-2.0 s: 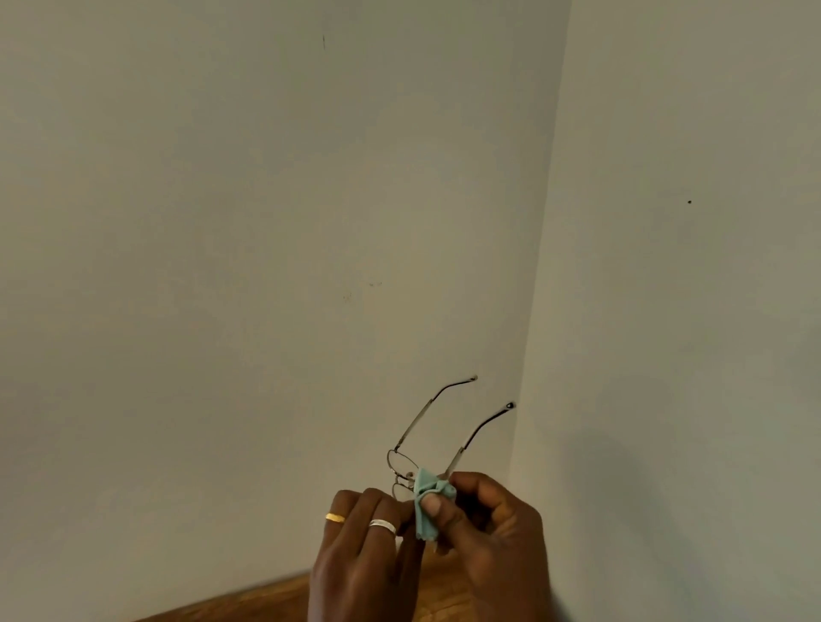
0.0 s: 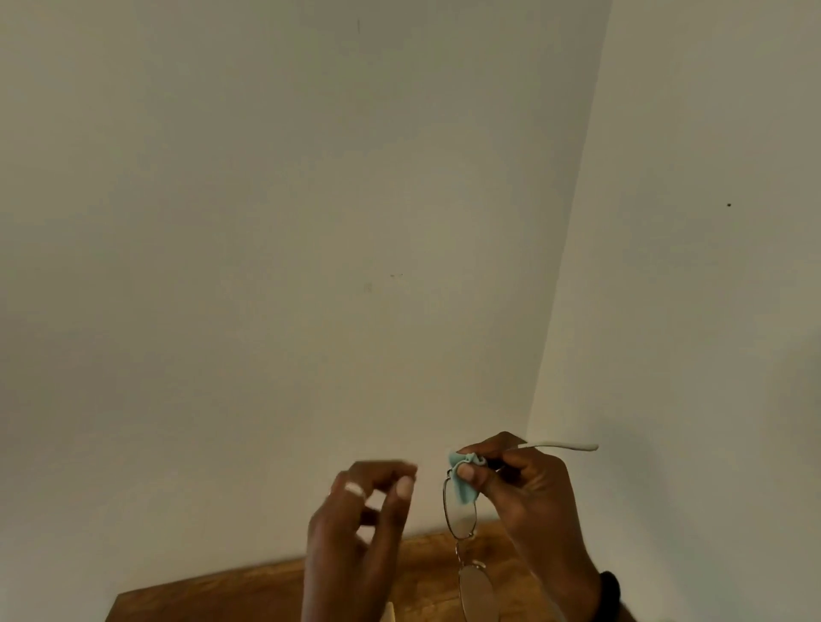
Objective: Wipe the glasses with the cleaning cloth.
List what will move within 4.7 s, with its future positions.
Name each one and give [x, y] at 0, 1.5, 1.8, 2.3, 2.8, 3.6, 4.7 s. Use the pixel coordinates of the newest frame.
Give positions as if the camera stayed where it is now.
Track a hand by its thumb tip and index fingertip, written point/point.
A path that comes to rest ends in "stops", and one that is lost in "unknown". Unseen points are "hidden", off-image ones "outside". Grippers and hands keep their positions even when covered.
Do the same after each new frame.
metal-framed glasses: [464, 549] [466, 590] [465, 587] [449, 588] [450, 601] [450, 606] [398, 540]
light blue cleaning cloth: [463, 475] [483, 473] [525, 444] [436, 495] [489, 463] [436, 509] [457, 565]
left hand: [403, 465]/[417, 467] [452, 511]/[452, 516] [442, 512]/[446, 512] [431, 530]/[431, 525] [432, 537]/[436, 533] [433, 531]/[428, 535] [350, 531]/[367, 534]
right hand: [463, 468]/[460, 456] [484, 471]/[473, 448] [541, 457]/[515, 423] [425, 506]/[426, 483] [493, 473]/[476, 435] [434, 500]/[428, 489] [452, 566]/[458, 537]

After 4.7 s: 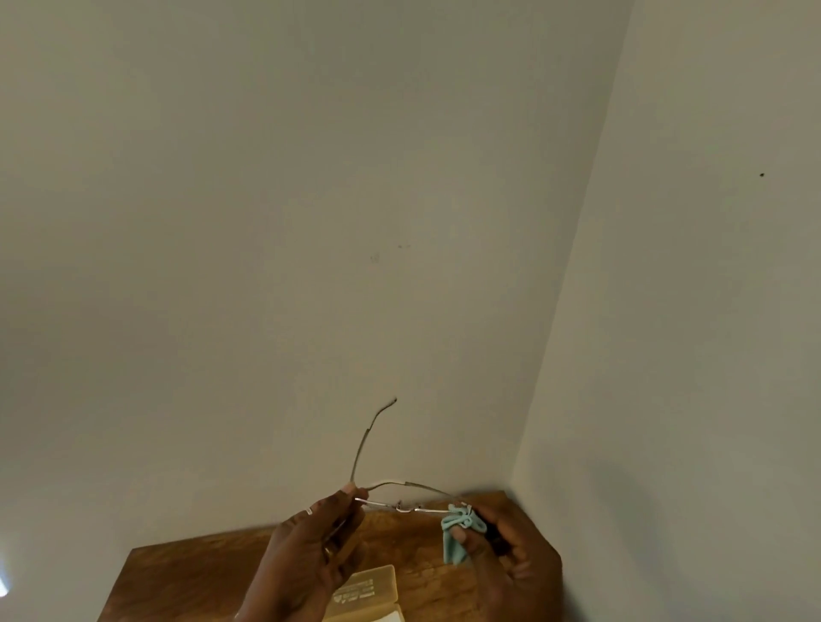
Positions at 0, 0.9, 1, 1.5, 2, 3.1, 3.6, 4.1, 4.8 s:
metal-framed glasses: [402, 505] [396, 607] [393, 610] [394, 613] [372, 614] outside outside outside outside
light blue cleaning cloth: [459, 530] [449, 620] outside outside [385, 578] [379, 589] [374, 611] [364, 607] outside
left hand: [355, 495]/[372, 499] [336, 614]/[341, 594] outside/[344, 612] outside [356, 599]/[362, 603] [349, 602]/[356, 601] outside/[347, 621] outside/[341, 619] outside
right hand: [454, 531]/[462, 503] [439, 603]/outside [435, 608]/outside [443, 606]/[437, 621] [376, 611]/[380, 579] [382, 609]/[375, 594] [378, 619]/[376, 608] [365, 615]/[366, 602] outside

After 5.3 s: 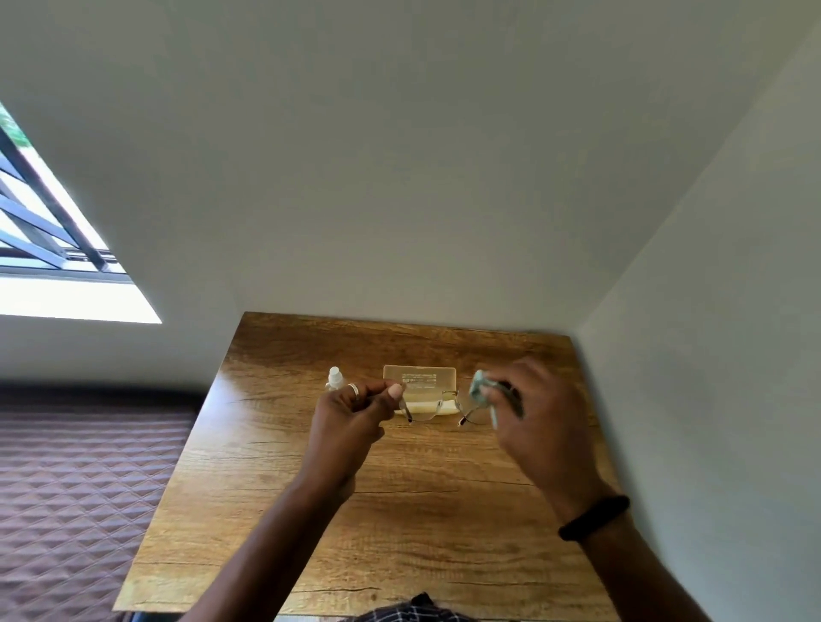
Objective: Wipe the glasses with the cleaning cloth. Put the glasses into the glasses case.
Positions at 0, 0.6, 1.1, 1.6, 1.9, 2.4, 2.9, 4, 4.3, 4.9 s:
metal-framed glasses: [448, 400] [449, 400] [448, 405] [446, 405] [444, 404] [404, 385] [411, 385] [461, 405] [459, 405] [444, 404]
light blue cleaning cloth: [482, 389] [493, 405] [480, 398] [466, 400] [482, 412] [426, 460] [334, 494] stops
left hand: [396, 388]/[401, 385] [396, 389]/[402, 386] [395, 395]/[402, 393] [397, 394]/[403, 389] [392, 395]/[399, 391] [352, 379]/[358, 374] [352, 378]/[360, 375] [407, 391]/[413, 381] [403, 392]/[409, 382] [392, 396]/[397, 388]
right hand: [487, 390]/[486, 379] [501, 411]/[494, 400] [487, 399]/[483, 389] [469, 407]/[465, 396] [489, 418]/[482, 407] [425, 457]/[423, 441] [362, 477]/[357, 470] [513, 408]/[504, 408] [515, 408]/[501, 407] [488, 404]/[484, 402]

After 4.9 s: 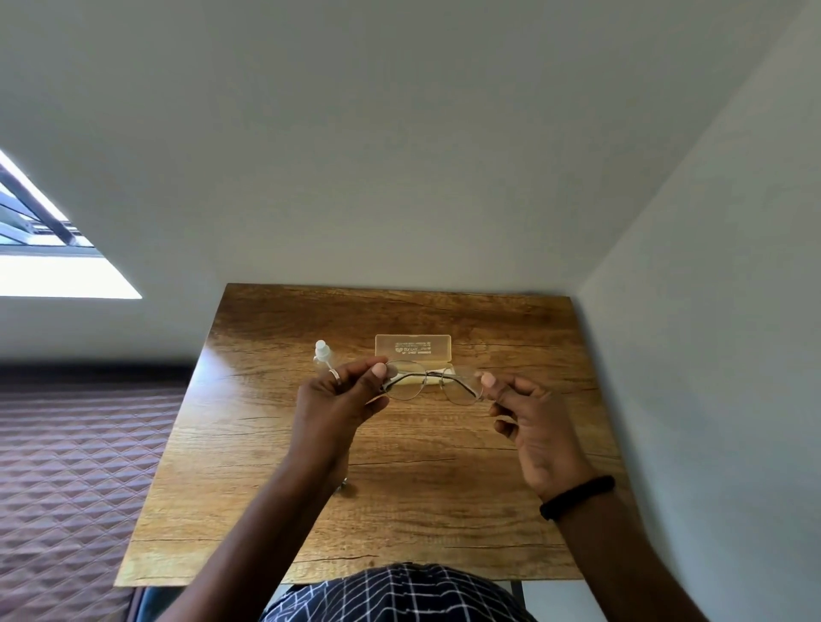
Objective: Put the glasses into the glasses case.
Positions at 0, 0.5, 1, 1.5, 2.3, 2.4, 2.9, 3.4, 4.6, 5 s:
metal-framed glasses: [435, 380] [429, 365] [422, 368] [423, 378] [429, 427] [429, 425] [430, 423] [431, 417] [431, 407] [431, 407]
translucent yellow glasses case: [414, 359] [414, 359] [414, 359] [418, 365] [429, 410] [431, 406] [431, 403] [432, 394] [413, 386] [413, 386]
left hand: [379, 374]/[384, 364] [391, 357]/[388, 357] [389, 360]/[387, 356] [388, 375]/[386, 370] [393, 421]/[393, 418] [393, 419]/[392, 413] [398, 428]/[395, 411] [405, 424]/[397, 406] [324, 407]/[327, 397] [302, 455]/[301, 439]
right hand: [482, 378]/[478, 375] [464, 358]/[462, 361] [454, 365]/[453, 368] [455, 376]/[454, 373] [461, 430]/[464, 431] [462, 425]/[464, 426] [459, 420]/[464, 418] [462, 411]/[466, 409] [479, 388]/[482, 385] [376, 427]/[371, 427]

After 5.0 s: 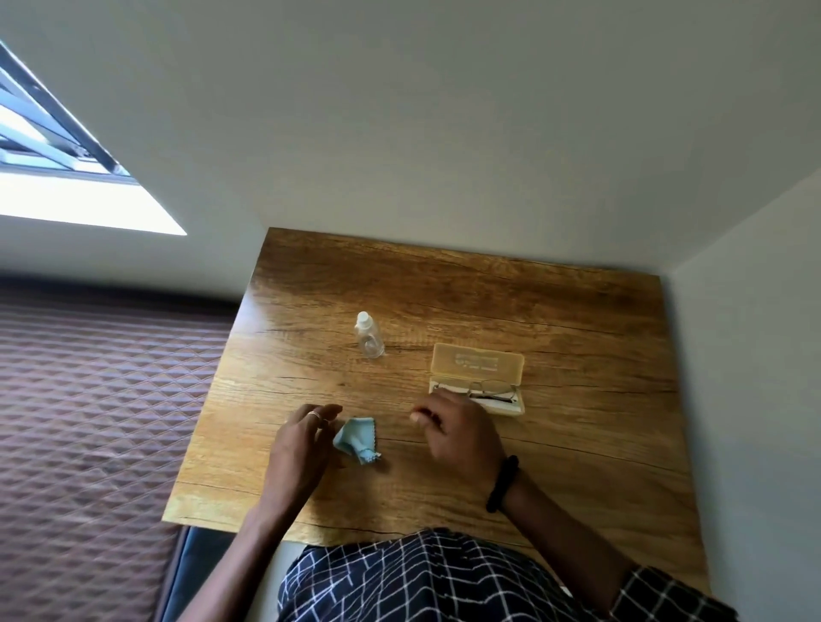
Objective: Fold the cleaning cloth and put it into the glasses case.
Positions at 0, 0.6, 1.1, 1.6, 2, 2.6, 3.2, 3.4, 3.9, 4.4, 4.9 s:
light blue cleaning cloth: [358, 439] [356, 435] [372, 454] [395, 452] [426, 440] [444, 438] [449, 424] [467, 424] [488, 453] [502, 448] [526, 440]
left hand: [338, 426]/[337, 408] [345, 463]/[346, 454] [364, 453]/[367, 444] [380, 448]/[386, 446] [430, 411]/[426, 390] [441, 406]/[454, 402] [469, 413]/[472, 398] [465, 412]/[476, 397] [482, 452]/[466, 396] [438, 418]/[460, 417] [437, 421]/[462, 397]
right hand: [417, 413]/[412, 412] [365, 449]/[364, 443] [374, 450]/[368, 456] [407, 430]/[407, 440] [441, 391]/[437, 410] [476, 388]/[466, 396] [476, 404]/[475, 410] [503, 423]/[500, 423] [568, 423]/[549, 426] [605, 406]/[608, 430] [619, 394]/[620, 418]

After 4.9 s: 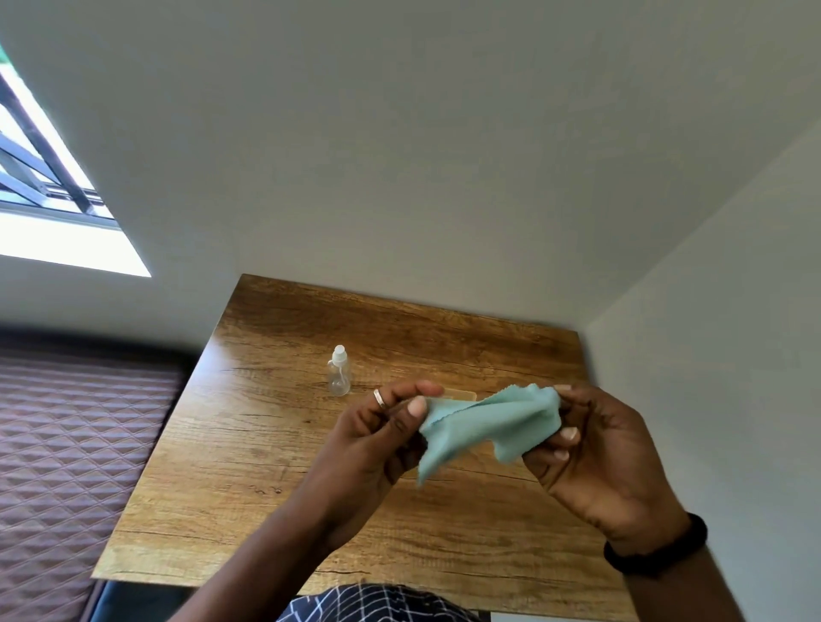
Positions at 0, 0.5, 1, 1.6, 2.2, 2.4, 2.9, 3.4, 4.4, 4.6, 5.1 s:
light blue cleaning cloth: [490, 423] [497, 443] [528, 481] [547, 495] [521, 488] [459, 443] [410, 507] [410, 514] [403, 501] [425, 500] [427, 502]
left hand: [424, 406]/[443, 387] [435, 418]/[441, 389] [454, 440]/[470, 435] [496, 484]/[504, 463] [460, 463]/[470, 453] [410, 421]/[419, 404] [360, 569]/[378, 544] [369, 499]/[380, 486] [376, 472]/[375, 462] [376, 468]/[370, 465] [381, 459]/[370, 467]
right hand: [553, 388]/[555, 399] [557, 407]/[559, 421] [554, 424]/[547, 437] [581, 437]/[565, 445] [562, 441]/[565, 453] [516, 431]/[517, 441] [451, 562]/[449, 562] [460, 530]/[458, 533] [431, 506]/[433, 504] [367, 528]/[375, 506] [369, 516]/[370, 520]

